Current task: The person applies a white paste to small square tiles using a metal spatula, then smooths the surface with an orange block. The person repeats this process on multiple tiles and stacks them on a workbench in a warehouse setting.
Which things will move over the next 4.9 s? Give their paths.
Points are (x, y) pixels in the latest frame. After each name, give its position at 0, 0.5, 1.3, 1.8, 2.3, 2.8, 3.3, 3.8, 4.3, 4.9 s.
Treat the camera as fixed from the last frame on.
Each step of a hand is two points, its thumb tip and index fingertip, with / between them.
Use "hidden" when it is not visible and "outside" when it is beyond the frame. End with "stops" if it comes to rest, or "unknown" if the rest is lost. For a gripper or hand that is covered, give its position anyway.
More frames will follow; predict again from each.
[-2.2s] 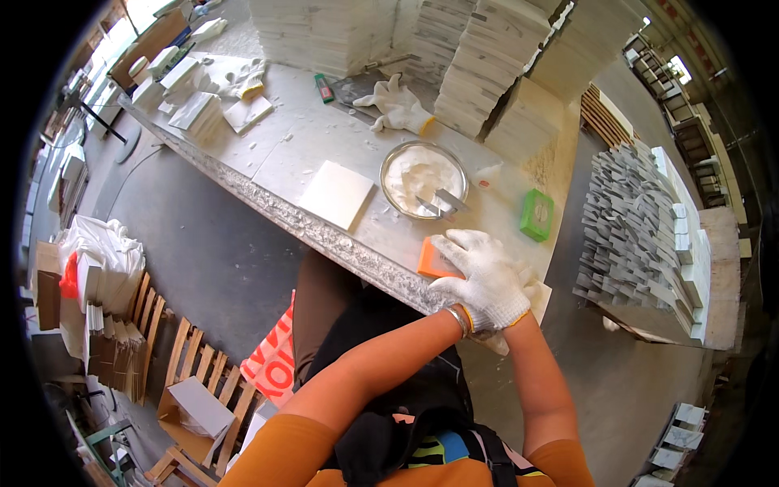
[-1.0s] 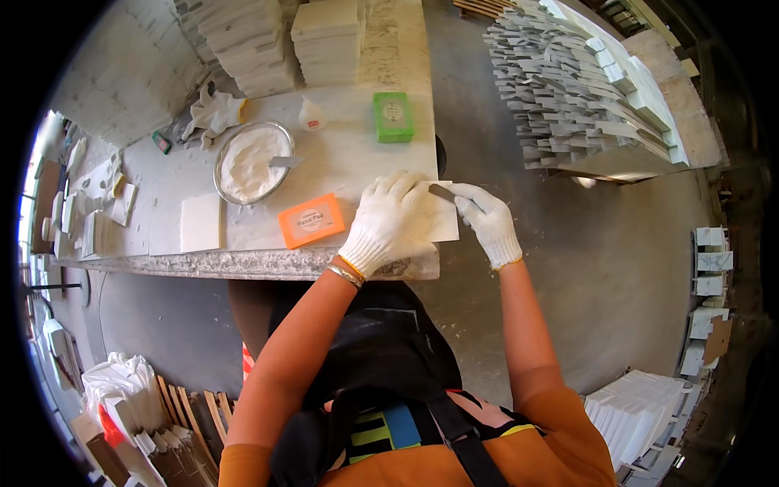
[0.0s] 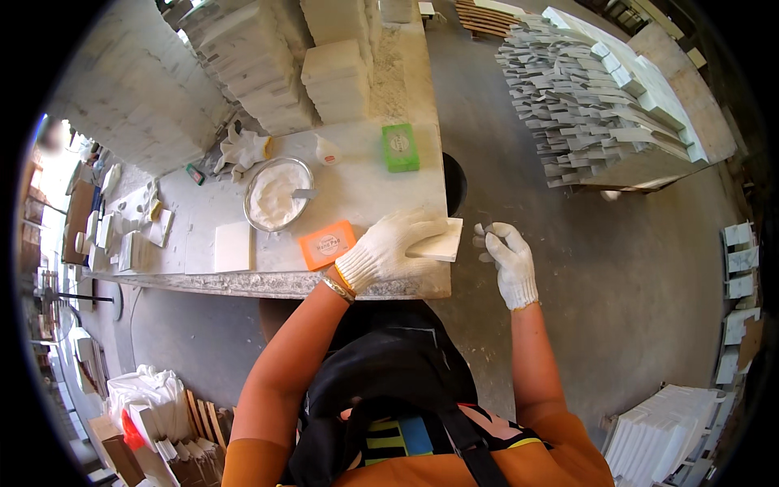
square white marble tile: (438, 240) (434, 239) (442, 222) (445, 224) (442, 225) (441, 222) (446, 224) (438, 220) (448, 224) (439, 220)
flat metal spatula blade: (480, 233) (476, 225) (408, 208) (408, 215) (408, 217) (440, 210) (410, 221) (455, 221) (409, 222) (424, 226)
left hand: (436, 264)/(446, 219) (423, 241)/(425, 223) (426, 226)/(428, 205) (423, 228)/(423, 219) (421, 224)/(422, 220) (431, 229)/(427, 220) (425, 223)/(423, 217) stops
right hand: (490, 235)/(483, 229) (476, 238)/(470, 235) (434, 205)/(418, 195) (436, 210)/(416, 201) (438, 214)/(417, 205) (468, 212)/(450, 200) (437, 216)/(418, 205) (480, 218)/(463, 210) (439, 215)/(416, 207) (452, 220)/(428, 212)

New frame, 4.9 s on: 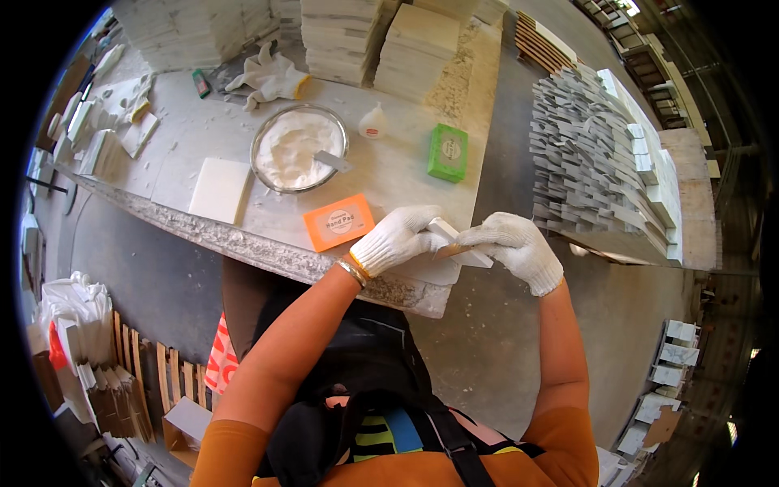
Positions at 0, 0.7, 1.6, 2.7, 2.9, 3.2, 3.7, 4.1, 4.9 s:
square white marble tile: (460, 243) (453, 244) (444, 249) (440, 257) stops
flat metal spatula blade: (453, 251) (502, 267) (431, 279) (452, 248) (454, 251) (452, 241) (454, 233) (451, 250) (449, 240)
left hand: (443, 241)/(446, 234) (441, 248)/(439, 236) (436, 246)/(448, 214) (416, 281)/(435, 219) (418, 282)/(437, 221) (418, 282)/(437, 223) (420, 281)/(439, 223) (418, 278)/(437, 226) (419, 279)/(439, 229)
right hand: (479, 254)/(462, 238) (516, 279)/(513, 252) (447, 293)/(436, 280) (466, 265)/(464, 251) (468, 263)/(467, 247) (463, 261)/(462, 244) (466, 251)/(465, 234) (464, 264)/(461, 246) (465, 257)/(460, 239)

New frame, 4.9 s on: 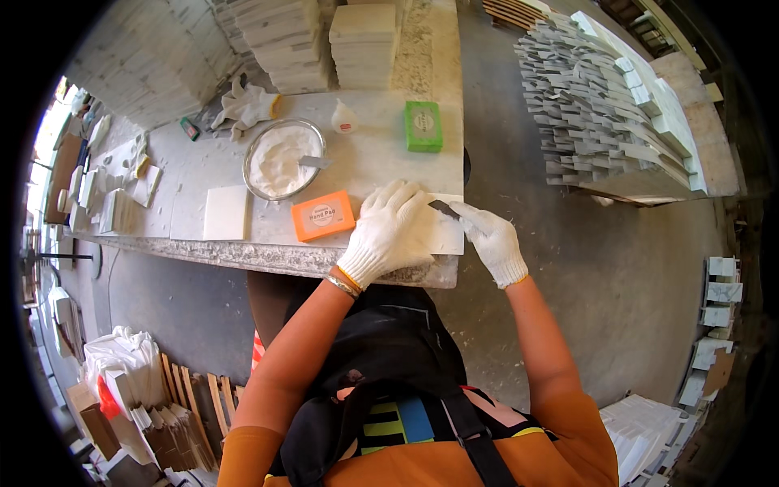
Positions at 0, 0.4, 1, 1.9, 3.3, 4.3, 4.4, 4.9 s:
flat metal spatula blade: (446, 209) (453, 202) (451, 205) (447, 256) (448, 267) (427, 277) (425, 273) (394, 278)
left hand: (424, 253)/(429, 200) (423, 253)/(430, 198) (422, 253)/(428, 198) (424, 256)/(428, 198) (423, 256)/(428, 197) (380, 243)/(396, 250) (390, 249)/(403, 255) (392, 245)/(400, 248)
right hand: (465, 222)/(456, 206) (472, 216)/(465, 202) (468, 220)/(460, 204) (471, 259)/(458, 246) (473, 273)/(465, 257) (447, 304)/(456, 262) (445, 302)/(454, 259) (421, 292)/(426, 249)

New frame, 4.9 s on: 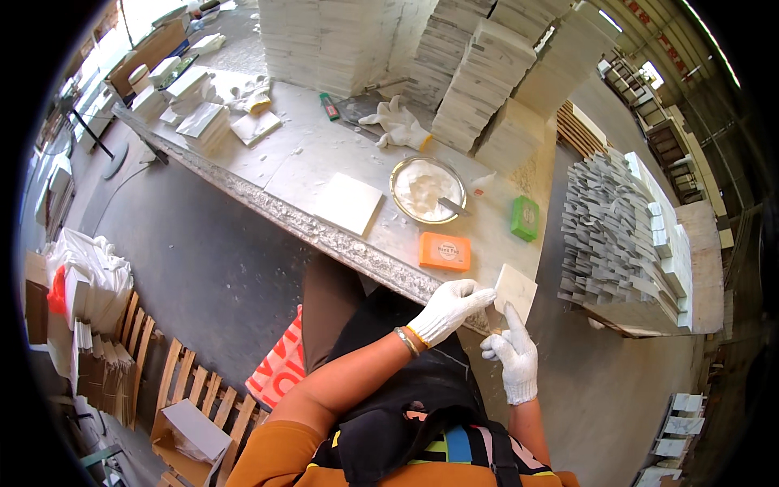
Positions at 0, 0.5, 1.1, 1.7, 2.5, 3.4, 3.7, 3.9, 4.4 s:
square white marble tile: (515, 292) (515, 292) (515, 292) (515, 292) (515, 292) (515, 337) (495, 344) (496, 345) (492, 358)
flat metal spatula blade: (493, 319) (493, 267) (438, 211) (436, 219) stops
left hand: (490, 295)/(486, 301) (457, 278)/(461, 286) (416, 284)/(424, 285) (417, 307)/(423, 306) (488, 329)/(499, 292) (515, 303)/(532, 325) (499, 319)/(506, 327) (489, 302)/(520, 337) (480, 304)/(499, 334)
right hand: (497, 338)/(505, 308) (504, 293)/(507, 265) (459, 217)/(455, 209) (510, 247)/(519, 240) (536, 313)/(528, 307) (560, 324)/(567, 304) (536, 320)/(546, 304) (552, 335)/(549, 324) (525, 347)/(518, 345)

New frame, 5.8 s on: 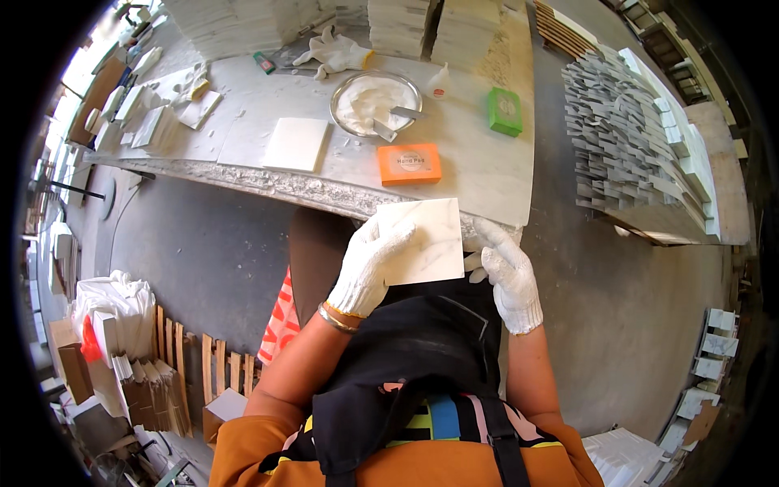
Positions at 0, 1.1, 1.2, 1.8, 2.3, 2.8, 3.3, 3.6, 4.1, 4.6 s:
square white marble tile: (421, 241) (377, 238) (379, 236) (419, 233) (418, 241) (434, 256) (425, 254) (439, 272) (434, 276) (452, 258)
green sanding block: (505, 111) (504, 110) (501, 114) (480, 235) (454, 252) (479, 182) (488, 150) stops
left hand: (409, 226)/(414, 210) (367, 235)/(372, 215) (368, 229)/(374, 213) (410, 227)/(416, 207) (417, 231)/(425, 212) (429, 248)/(435, 224) (421, 251)/(426, 225) (432, 260)/(444, 238) (439, 273)/(445, 249) (401, 233)/(423, 227)
right hand: (483, 255)/(473, 227) (499, 110)/(519, 96) (498, 118)/(514, 102) (482, 258)/(495, 211) (452, 276)/(462, 228) (471, 213)/(486, 168) (487, 226)/(503, 176) (480, 264)/(466, 191) (465, 249)/(450, 228) (489, 250)/(478, 237)

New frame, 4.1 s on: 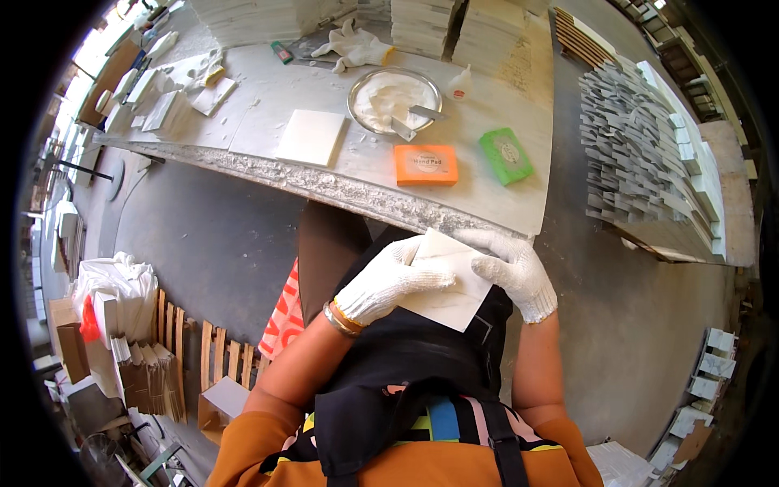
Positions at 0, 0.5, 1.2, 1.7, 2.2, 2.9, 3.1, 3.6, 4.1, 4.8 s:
square white marble tile: (446, 280) (464, 263) (466, 266) (461, 260) (466, 265) (468, 256) (468, 233) (439, 201) (377, 138) outside
left hand: (450, 277)/(457, 253) (414, 234)/(436, 229) (436, 265)/(450, 248) (430, 248)/(438, 229) (389, 205)/(389, 183) (415, 240)/(429, 225) (405, 250)/(423, 230) (425, 226)/(437, 210) (359, 159)/(373, 141) outside
right hand: (478, 255)/(463, 232) (502, 257)/(491, 243) (499, 278)/(493, 274) (489, 280)/(487, 271) (493, 279)/(486, 265) (496, 267)/(474, 254) (499, 253)/(486, 236) (466, 231)/(468, 216) (548, 163)/(558, 153) (517, 183)/(531, 175)

